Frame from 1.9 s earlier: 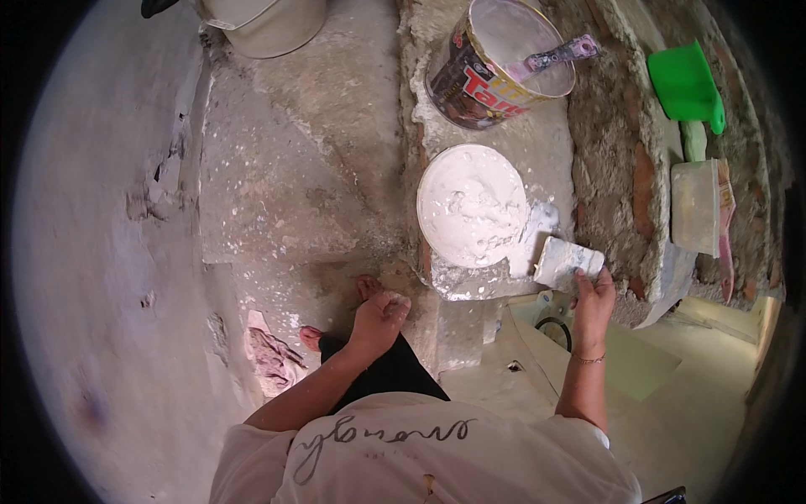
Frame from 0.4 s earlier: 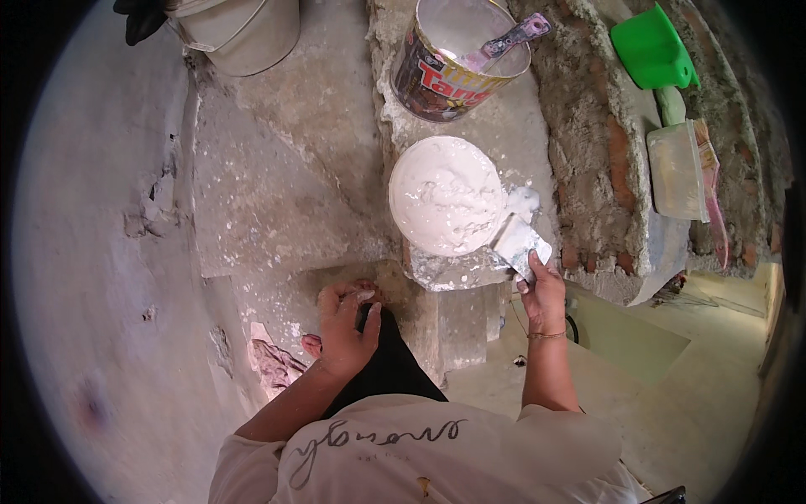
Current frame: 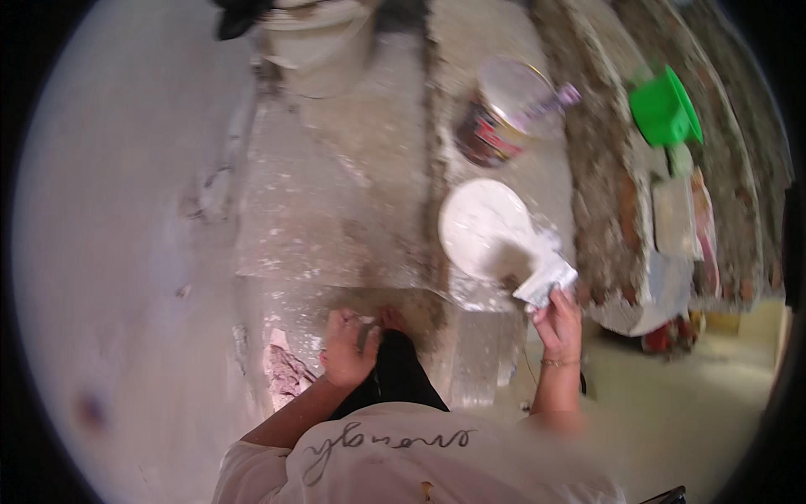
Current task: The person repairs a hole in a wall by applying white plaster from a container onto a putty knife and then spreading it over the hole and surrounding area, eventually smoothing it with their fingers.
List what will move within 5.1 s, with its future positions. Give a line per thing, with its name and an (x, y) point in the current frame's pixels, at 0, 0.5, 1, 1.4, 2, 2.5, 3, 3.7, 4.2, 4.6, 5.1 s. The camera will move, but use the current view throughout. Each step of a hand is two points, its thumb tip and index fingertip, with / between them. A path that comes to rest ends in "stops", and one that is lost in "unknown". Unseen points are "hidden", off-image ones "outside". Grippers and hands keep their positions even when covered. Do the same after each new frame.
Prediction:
flat plaster-covered putty knife: (545, 280) (269, 304) (214, 295) (202, 308) (212, 304) (230, 287) (208, 302) (202, 287) (198, 292) (192, 287) (214, 265)
left hand: (374, 332)/(367, 323) (295, 404)/(286, 399) (310, 448)/(305, 445) (314, 454)/(309, 451) (317, 449)/(313, 447) (324, 448)/(321, 447) (329, 447)/(325, 446) stops
right hand: (555, 284)/(552, 274) (282, 310)/(267, 289) (217, 304)/(216, 299) (199, 330)/(198, 319) (215, 314)/(214, 305) (232, 288)/(232, 284) (215, 308)/(207, 297) (203, 287)/(202, 280) (200, 300)/(197, 290) (196, 291)/(197, 284) (215, 274)/(218, 265)

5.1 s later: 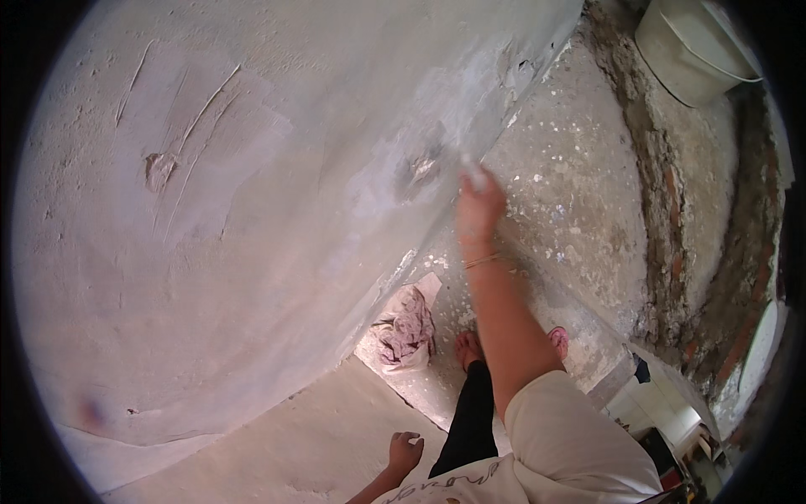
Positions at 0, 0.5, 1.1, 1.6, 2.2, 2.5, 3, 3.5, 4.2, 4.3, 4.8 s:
flat plaster-covered putty knife: (469, 164) (520, 331) hidden (761, 381) (748, 392) (744, 397) (742, 388) (751, 379) (761, 363) (766, 361) (770, 346)
left hand: (422, 442)/(418, 438) (409, 431)/(405, 428) (602, 353)/(597, 338) (730, 331)/(717, 318) (757, 338)/(735, 338) (751, 341)/(731, 340) (744, 345)/(729, 341) (748, 350)/(733, 344) unknown
right hand: (463, 177)/(472, 168) (528, 335)/(534, 327) unknown

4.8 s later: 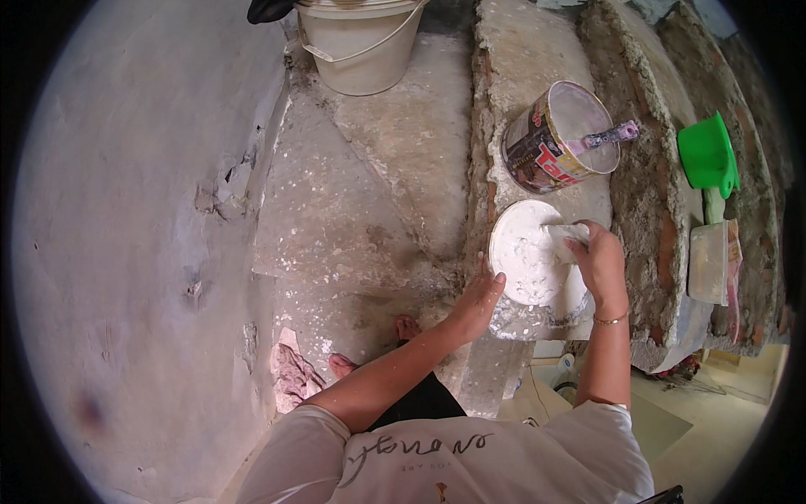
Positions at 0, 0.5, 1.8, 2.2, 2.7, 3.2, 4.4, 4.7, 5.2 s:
flat plaster-covered putty knife: (567, 241) (559, 232) (551, 253) (578, 252) (546, 218) hidden hidden hidden hidden
right hand: (570, 242)/(577, 229) (559, 237)/(564, 226) (555, 245)/(550, 238) (585, 243)/(572, 233) (561, 209)/(539, 201) unknown

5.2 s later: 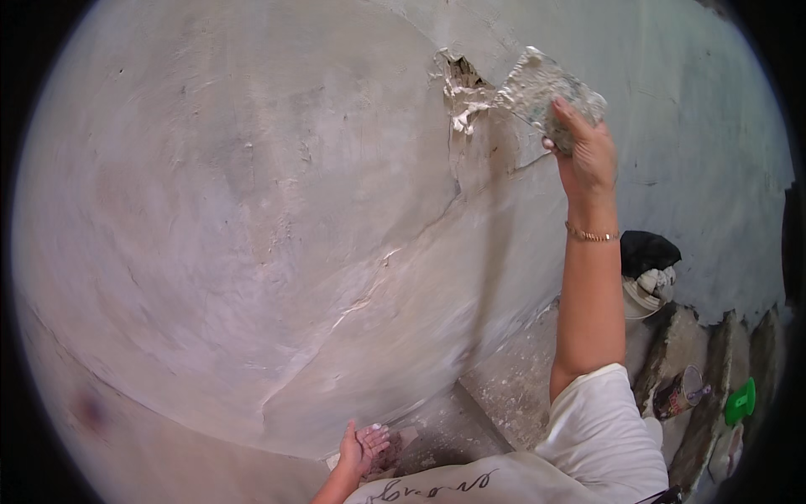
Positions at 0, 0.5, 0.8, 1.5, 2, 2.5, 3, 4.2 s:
flat plaster-covered putty knife: (549, 97) (466, 141) (516, 143) (543, 129) (517, 78) (462, 103) (445, 164) (496, 134)
left hand: (350, 420)/(380, 428) (374, 423)/(403, 427) (376, 428)/(404, 429) (357, 432)/(386, 434) (359, 431)/(389, 433) (367, 430)/(398, 431) (365, 433)/(396, 435) (358, 429)/(388, 434)
right hand: (562, 97)/(564, 90) (479, 180)/(472, 144) (532, 173)/(522, 140) (539, 151)/(533, 133) (524, 79)/(516, 69) (478, 136)/(482, 91) (463, 191)/(462, 171) (506, 127)/(504, 122)

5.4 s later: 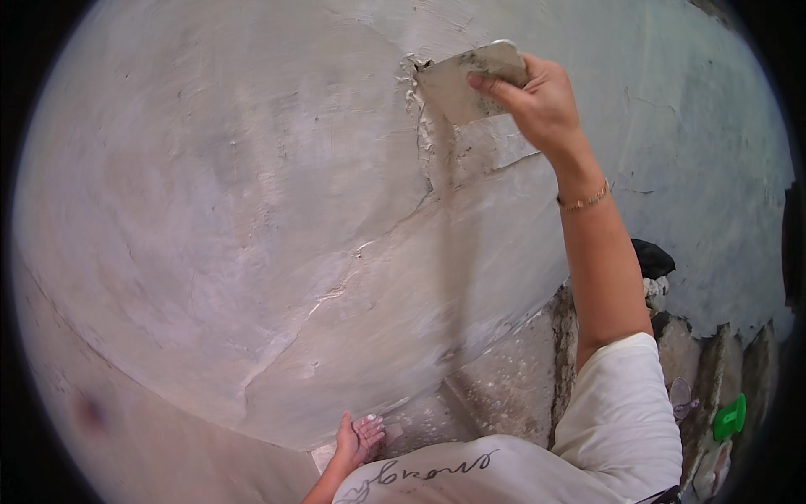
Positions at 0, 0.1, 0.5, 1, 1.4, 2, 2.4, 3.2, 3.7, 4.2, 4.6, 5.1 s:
flat plaster-covered putty knife: (470, 82) (495, 81) (505, 96) (551, 22) (456, 152) (406, 149) (522, 100) (515, 118) (399, 155) (457, 108) (499, 25) (503, 105)
left hand: (345, 411)/(374, 418) (345, 409)/(373, 416) (343, 412)/(372, 420) (344, 410)/(372, 418) (341, 409)/(370, 418) (342, 406)/(370, 417) (337, 411)/(364, 422) (339, 413)/(365, 424) (333, 413)/(360, 425) (332, 414)/(360, 425) (332, 418)/(360, 428) (339, 416)/(366, 426)
right hand: (484, 77)/(480, 66) (499, 74)/(496, 64) (512, 89)/(515, 87) (545, 31)/(543, 23) (474, 165)/(464, 136) (417, 180)/(405, 144) (524, 130)/(515, 94) (499, 128)/(507, 110) (419, 194)/(414, 152) (463, 111)/(465, 105) (508, 43)/(502, 26) (496, 104)/(490, 83)

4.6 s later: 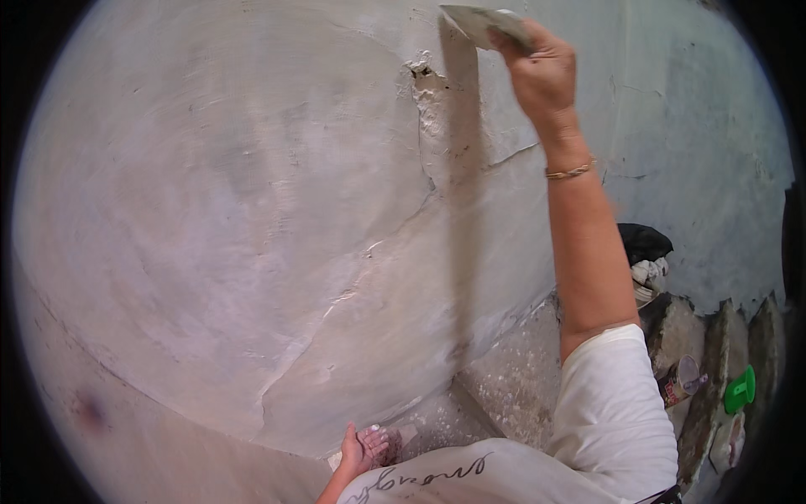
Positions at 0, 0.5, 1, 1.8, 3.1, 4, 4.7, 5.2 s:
flat plaster-covered putty knife: (487, 29) (496, 105) (458, 98) (459, 109) (463, 103) (448, 188) (432, 158) (435, 167)
right hand: (497, 45)/(491, 30) (490, 104)/(484, 84) (480, 119)/(466, 94) (481, 150)/(463, 114) (478, 106)/(473, 103) (469, 198)/(462, 185) (452, 182)/(445, 160) (441, 173)/(446, 155)

